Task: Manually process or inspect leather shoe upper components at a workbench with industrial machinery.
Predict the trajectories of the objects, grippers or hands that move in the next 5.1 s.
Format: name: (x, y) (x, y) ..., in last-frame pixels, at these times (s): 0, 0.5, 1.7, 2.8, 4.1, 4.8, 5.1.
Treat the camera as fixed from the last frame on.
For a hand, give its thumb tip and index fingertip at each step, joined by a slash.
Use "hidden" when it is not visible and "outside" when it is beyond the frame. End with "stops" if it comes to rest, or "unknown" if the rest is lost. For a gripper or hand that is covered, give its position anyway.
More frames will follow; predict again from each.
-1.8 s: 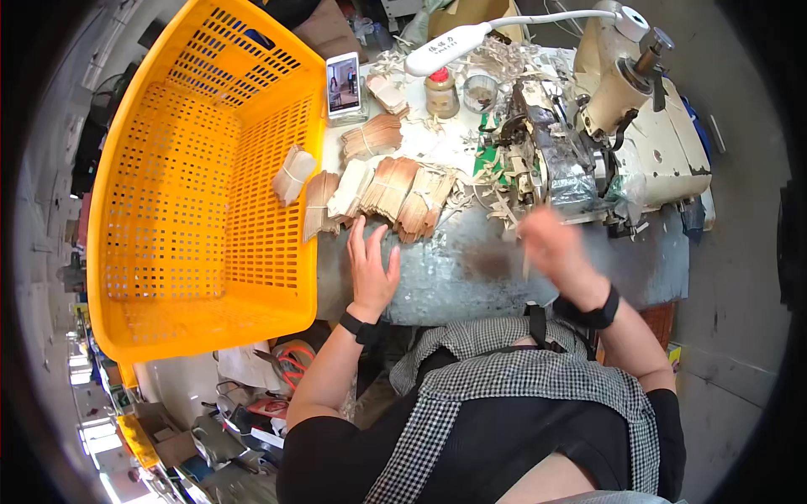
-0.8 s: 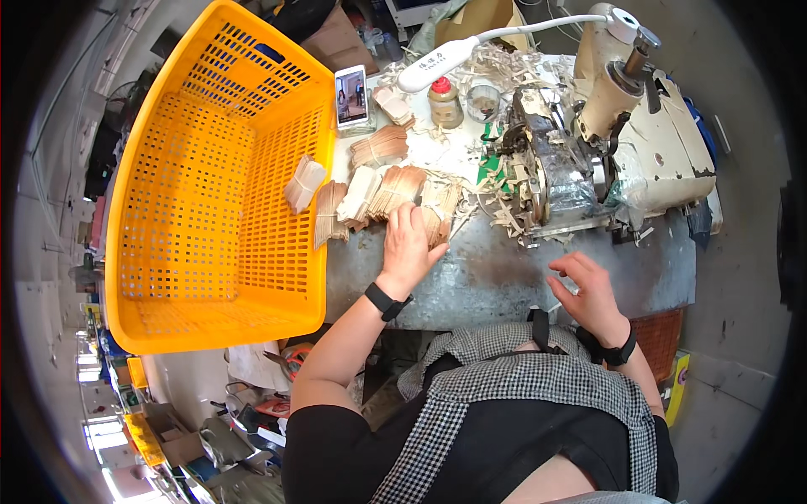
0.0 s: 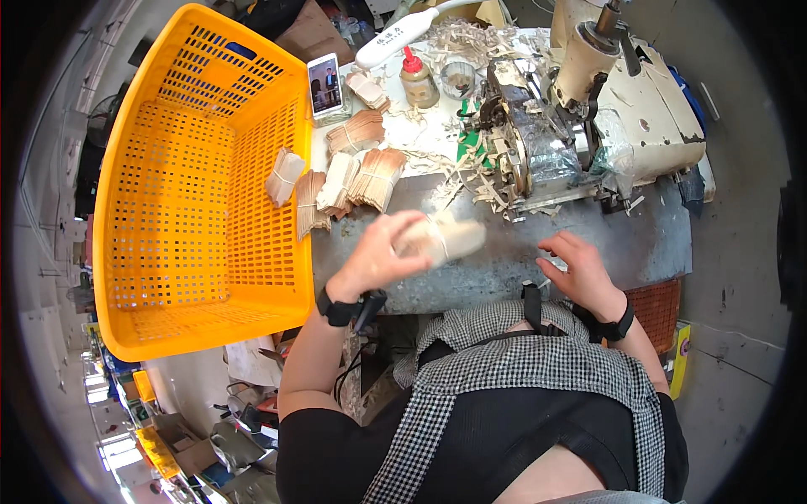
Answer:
stack of brown leather pieces with beige backs: (439, 239) (461, 288) (461, 288) (469, 284) (539, 241) stops
thin white rubber band: (439, 239) (461, 286) (461, 286) hidden (539, 241) stops
left hand: (424, 263)/(418, 217) (463, 215)/(421, 146) (469, 180)/(473, 164) (441, 313)/(457, 267) (540, 254)/(551, 253) stops
right hand: (543, 264)/(544, 249) (547, 264)/(549, 248) (558, 267)/(562, 252) (557, 269)/(560, 250) (561, 256)/(565, 249) stops

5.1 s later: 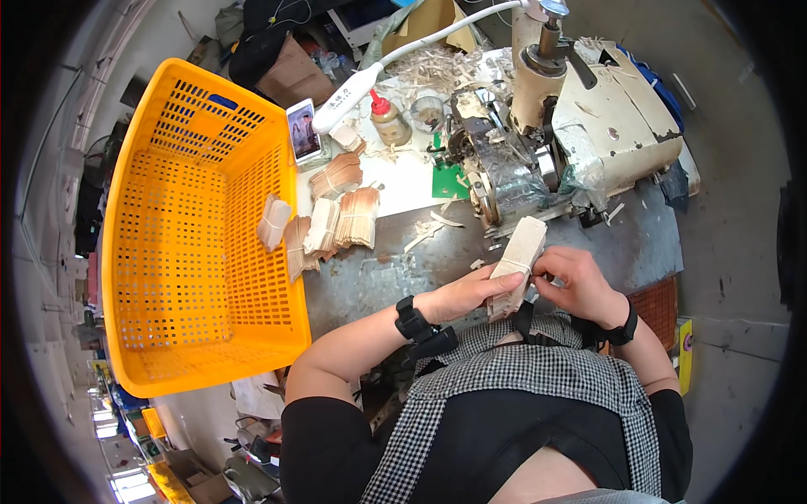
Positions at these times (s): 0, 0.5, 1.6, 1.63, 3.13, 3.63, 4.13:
thin white rubber band: (517, 263) (529, 266) (524, 265) (524, 265) (527, 259) (535, 271) (536, 268)
left hand: (518, 276)/(530, 272) (517, 275)/(533, 275) (524, 278)/(536, 283) (524, 277)/(537, 282) (523, 292)/(510, 254) (514, 298)/(519, 256) (512, 300)/(524, 260)
right hand: (539, 281)/(539, 273) (550, 281)/(552, 280) (546, 284)/(544, 277) (546, 283)/(544, 276) (542, 269)/(553, 257) (548, 264)/(552, 260) (539, 276)/(544, 270)

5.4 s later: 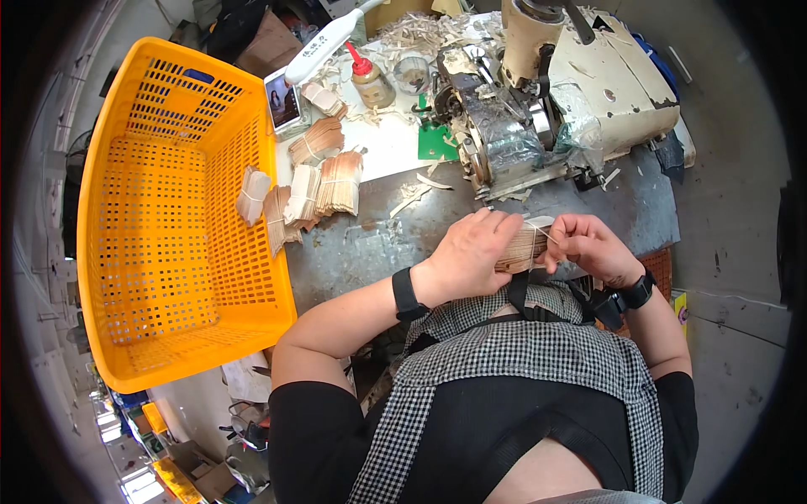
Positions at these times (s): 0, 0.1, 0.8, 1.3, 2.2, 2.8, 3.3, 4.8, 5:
stack of brown leather pieces with beige backs: (523, 246) (525, 252) (517, 257) (474, 227) (469, 249) (462, 237) (461, 227) (531, 194) (508, 172)
left hand: (506, 272)/(519, 224) (507, 276)/(517, 228) (498, 288)/(501, 237) (461, 241)/(461, 229) (459, 270)/(470, 229) (458, 256)/(458, 223) (461, 244)/(456, 213) (544, 223)/(535, 177) (541, 185)/(531, 166)
right hand: (557, 240)/(559, 249) (560, 240)/(565, 248) (548, 229)/(560, 234) (582, 216)/(589, 225) (553, 229)/(556, 224) (553, 234)/(556, 228) (552, 236)/(557, 229) (531, 224)/(547, 170) (527, 222)/(550, 161)

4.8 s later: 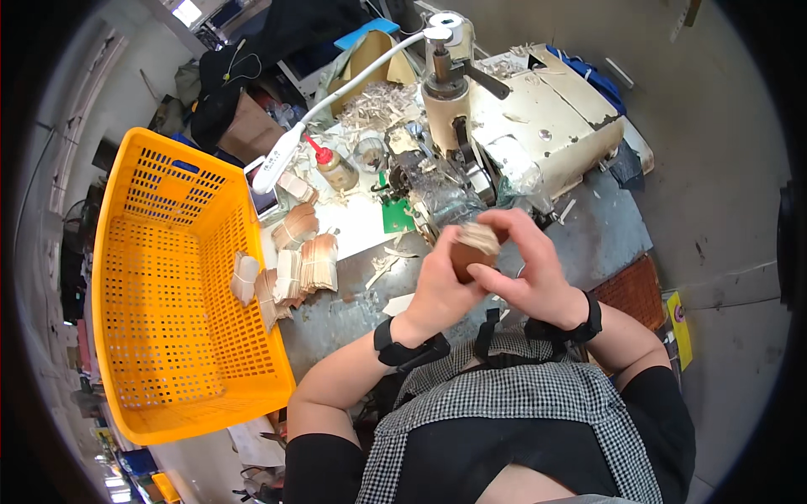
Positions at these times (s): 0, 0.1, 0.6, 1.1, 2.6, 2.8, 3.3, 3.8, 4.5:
stack of brown leather pieces with beige backs: (474, 251) (451, 236) (479, 241) (477, 242) (488, 231) (493, 243) (474, 243) (472, 228) (487, 220)
left hand: (493, 273)/(478, 234) (481, 241)/(472, 225) (484, 223)/(453, 191) (475, 222)/(459, 200) (407, 184)/(394, 181) (458, 247)/(477, 210) (455, 234)/(466, 217) (452, 230)/(464, 212) (453, 234)/(472, 214)
right hand: (477, 277)/(482, 227) (473, 276)/(486, 218) (492, 269)/(501, 228) (489, 276)/(493, 225) (498, 243)/(499, 219) (493, 237)/(490, 220) (479, 244)/(480, 231) (478, 232)/(480, 223) (487, 231)/(489, 228)

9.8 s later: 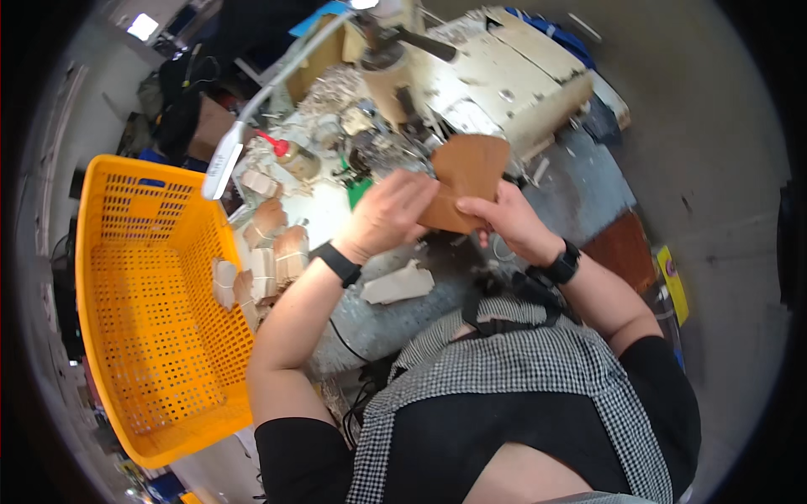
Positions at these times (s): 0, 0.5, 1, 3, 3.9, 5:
stack of brown leather pieces with beige backs: (463, 181) (459, 180) (461, 181) (464, 175) (539, 240) (523, 228)
left hand: (413, 222)/(433, 181) (405, 209)/(429, 177) (411, 216)/(430, 182) (416, 200)/(424, 183) (523, 239)/(550, 196) (510, 243)/(512, 212)
right hand: (460, 200)/(457, 197) (458, 198)/(456, 200) (459, 197)/(458, 199) (461, 197)/(462, 197) (531, 255)/(533, 235) (532, 240)/(519, 208)

